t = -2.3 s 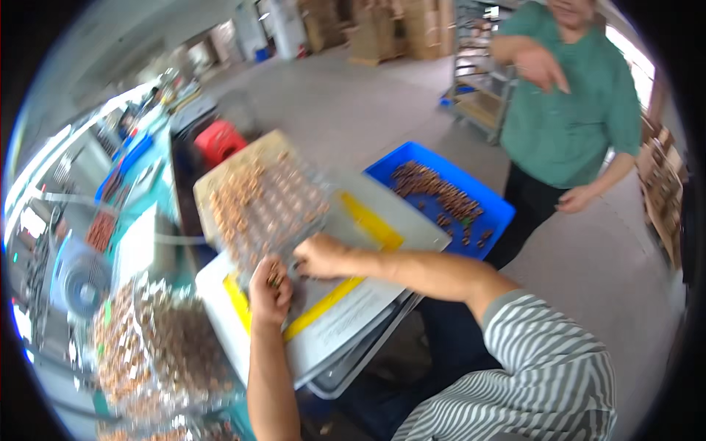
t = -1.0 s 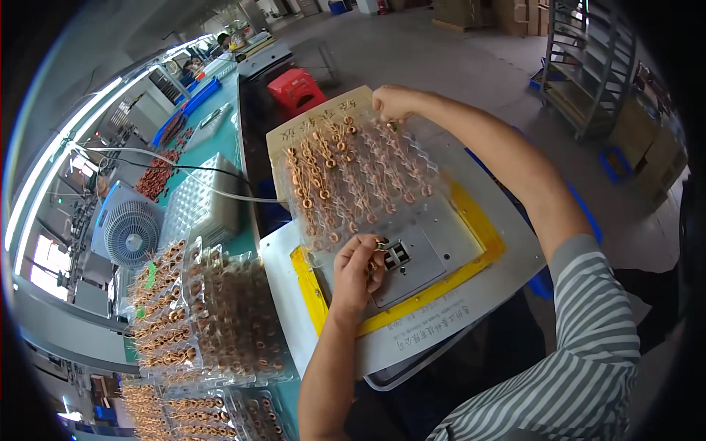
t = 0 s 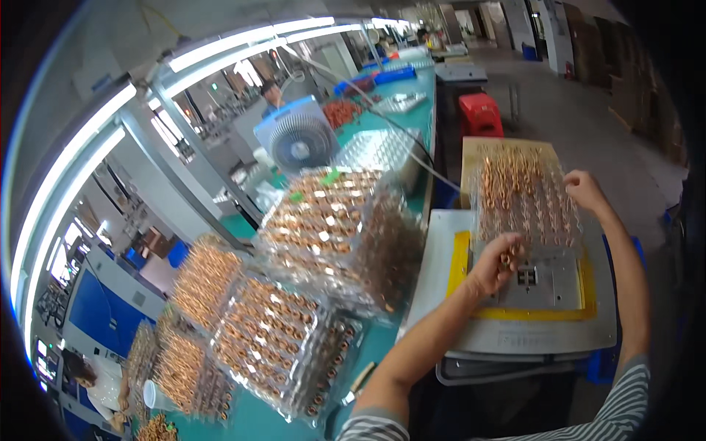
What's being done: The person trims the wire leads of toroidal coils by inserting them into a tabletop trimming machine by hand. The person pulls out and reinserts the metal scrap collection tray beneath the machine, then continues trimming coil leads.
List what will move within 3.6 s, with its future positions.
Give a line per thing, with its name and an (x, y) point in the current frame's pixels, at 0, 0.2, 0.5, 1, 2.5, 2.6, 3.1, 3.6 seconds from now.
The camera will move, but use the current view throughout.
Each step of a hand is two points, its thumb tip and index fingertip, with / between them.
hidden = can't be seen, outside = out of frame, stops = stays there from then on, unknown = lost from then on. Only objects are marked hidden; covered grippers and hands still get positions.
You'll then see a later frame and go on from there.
bunch of copper toroidal coils: (507, 260) (512, 250) (504, 251) hidden (447, 211) (485, 290) (480, 326) (474, 314)
copper toroidal coil: hidden (558, 229) (534, 256) (533, 261) hidden hidden (528, 263) (514, 269)
right hand: (570, 187)/(566, 180) (561, 228)/(558, 222) (537, 257)/(534, 250) (538, 262)/(532, 255) (542, 263)/(542, 259) (527, 257)/(526, 253) (531, 264)/(529, 258) (522, 268)/(519, 265)

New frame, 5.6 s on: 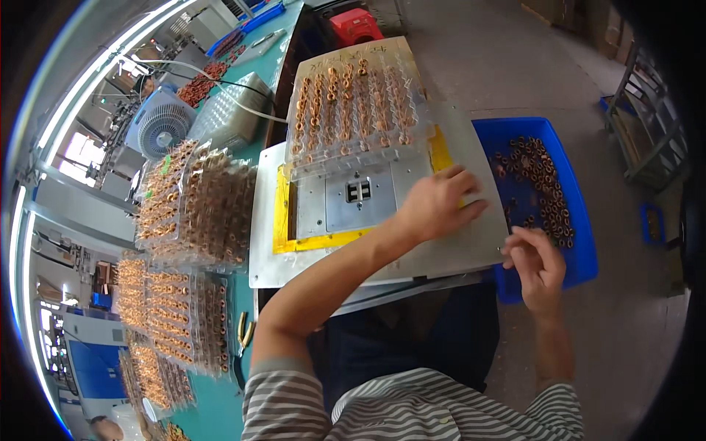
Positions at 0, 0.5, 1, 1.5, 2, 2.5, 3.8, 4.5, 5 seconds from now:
copper toroidal coil: hidden hidden hidden (408, 160) (382, 165) (372, 187) hidden hidden hidden
copper toroidal coil: (360, 71) (360, 71) (360, 71) (360, 71) (360, 71) (360, 71) (360, 71) (360, 71) (384, 64)
left hand: (480, 205)/(473, 192) (434, 186)/(424, 186) (405, 169)/(398, 163) (352, 130)/(350, 145) (347, 127)/(347, 140) (350, 130)/(349, 140) (351, 129)/(352, 136) (386, 193)/(380, 193) (379, 195)/(380, 193)
right hand: (522, 248)/(520, 228) (385, 75)/(382, 68) (389, 76)/(393, 77) (399, 170)/(392, 142) (383, 174)/(376, 165) (373, 186)/(364, 179) (371, 185)/(367, 180) (381, 90)/(383, 87) (384, 55)/(392, 58)

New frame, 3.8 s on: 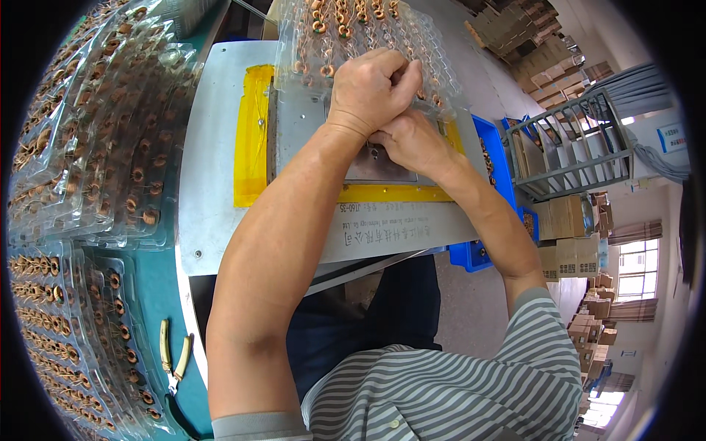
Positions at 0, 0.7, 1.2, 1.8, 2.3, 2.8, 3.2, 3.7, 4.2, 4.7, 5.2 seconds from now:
copper toroidal coil: (394, 12) (394, 12) (397, 18) (445, 121) (411, 124) (400, 123) (388, 125) (384, 119) (389, 120) (386, 127) (384, 135)
left hand: (419, 65)/(403, 71) (400, 146)/(388, 143) (379, 145)/(382, 144) (387, 70)/(402, 80) (392, 130)/(390, 124) (386, 99)/(380, 95) (389, 94)/(383, 92) (388, 95)/(383, 94) (392, 98)/(386, 94) (396, 103)/(390, 96) (385, 132)/(372, 130)
right hand: (374, 131)/(368, 124) (423, 43)/(418, 41) (400, 11)/(406, 18) (440, 109)/(434, 113) (403, 108)/(405, 126) (396, 111)/(394, 114) (384, 118)/(384, 121) (386, 120)/(389, 113) (391, 126)/(391, 115) (375, 131)/(375, 122) (432, 64)/(431, 61)

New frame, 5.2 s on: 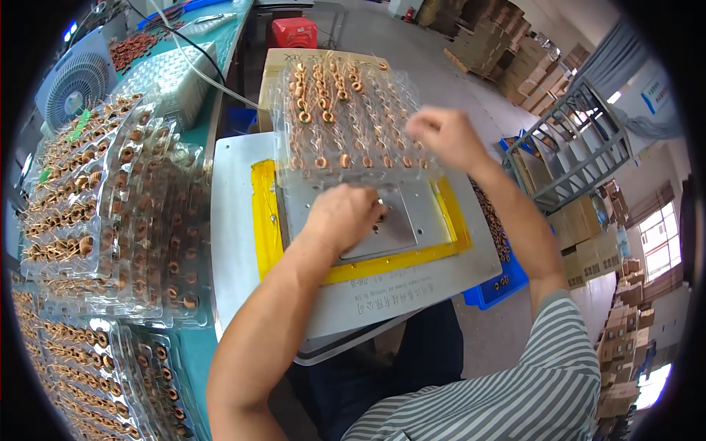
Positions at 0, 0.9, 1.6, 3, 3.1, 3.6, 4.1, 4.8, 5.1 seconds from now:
copper toroidal coil: hidden (424, 161) (414, 190) (375, 201) (372, 202) (364, 213) (364, 215) hidden hidden
copper toroidal coil: (356, 86) (356, 86) (356, 86) (356, 86) (356, 86) (356, 86) (356, 86) (361, 79) (390, 136)
left hand: (381, 205)/(370, 203) (366, 155)/(374, 166) (386, 189)/(380, 185) (377, 168)/(371, 167) (376, 167)/(368, 163) (376, 167)/(369, 164) (373, 172)/(368, 172) (383, 203)/(373, 200) (362, 148)/(366, 165)
right hand: (411, 128)/(410, 125) (423, 170)/(421, 154) (411, 194)/(411, 186) (379, 201)/(375, 194) (377, 201)/(372, 194) (372, 209)/(365, 203) (372, 211)/(367, 207) (361, 70)/(367, 75) (396, 125)/(395, 128)

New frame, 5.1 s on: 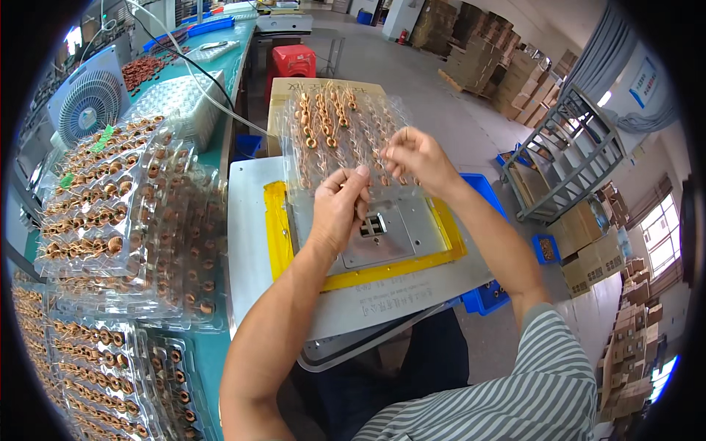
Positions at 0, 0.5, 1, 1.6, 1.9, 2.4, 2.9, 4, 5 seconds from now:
bunch of copper toroidal coils: (360, 202) (350, 193) (353, 197) (359, 207) (357, 204) (341, 190) hidden hidden hidden
copper toroidal coil: (387, 157) (390, 198) (393, 200) (391, 211) (390, 211) (389, 206) (378, 206) (370, 222) hidden
left hand: (363, 168)/(367, 183) (377, 184)/(375, 188) (380, 192)/(377, 192) (385, 206)/(382, 205) (382, 204)/(378, 204) (364, 175)/(359, 190) (369, 176)/(361, 189) (368, 182)/(359, 194) (376, 227)/(366, 223)
right hand: (392, 147)/(391, 149) (388, 199)/(387, 196) (392, 199)/(391, 197) (383, 214)/(388, 205) (383, 218)/(386, 209) (388, 195)/(389, 203) (376, 198)/(381, 207) (376, 224)/(374, 215) (338, 131)/(340, 132)

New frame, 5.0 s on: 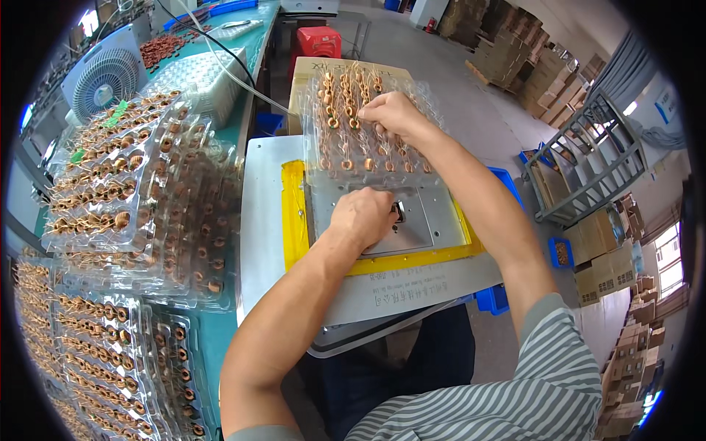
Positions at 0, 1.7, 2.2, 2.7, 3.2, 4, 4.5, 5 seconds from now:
bunch of copper toroidal coils: hidden (372, 180) hidden hidden hidden (373, 178) (377, 183) (354, 169)
copper toroidal coil: (354, 123) (401, 195) (394, 200) (387, 206) hidden hidden hidden hidden
copper toroidal coil: (333, 122) (333, 122) (333, 122) (333, 122) (333, 122) (411, 166) (411, 192) (421, 194)
left hand: (394, 214)/(384, 209) (373, 147)/(377, 166) (385, 157)/(383, 171) (391, 161)/(386, 175) (397, 214)/(389, 209) (389, 154)/(389, 160) (401, 173)/(399, 179) (376, 150)/(378, 168)
right hand: (361, 112)/(362, 114) (396, 205)/(400, 197) (387, 204)/(383, 198) (393, 209)/(389, 201) (341, 113)/(344, 116) (415, 168)/(412, 160) (412, 201)/(413, 191) (418, 185)/(415, 188)

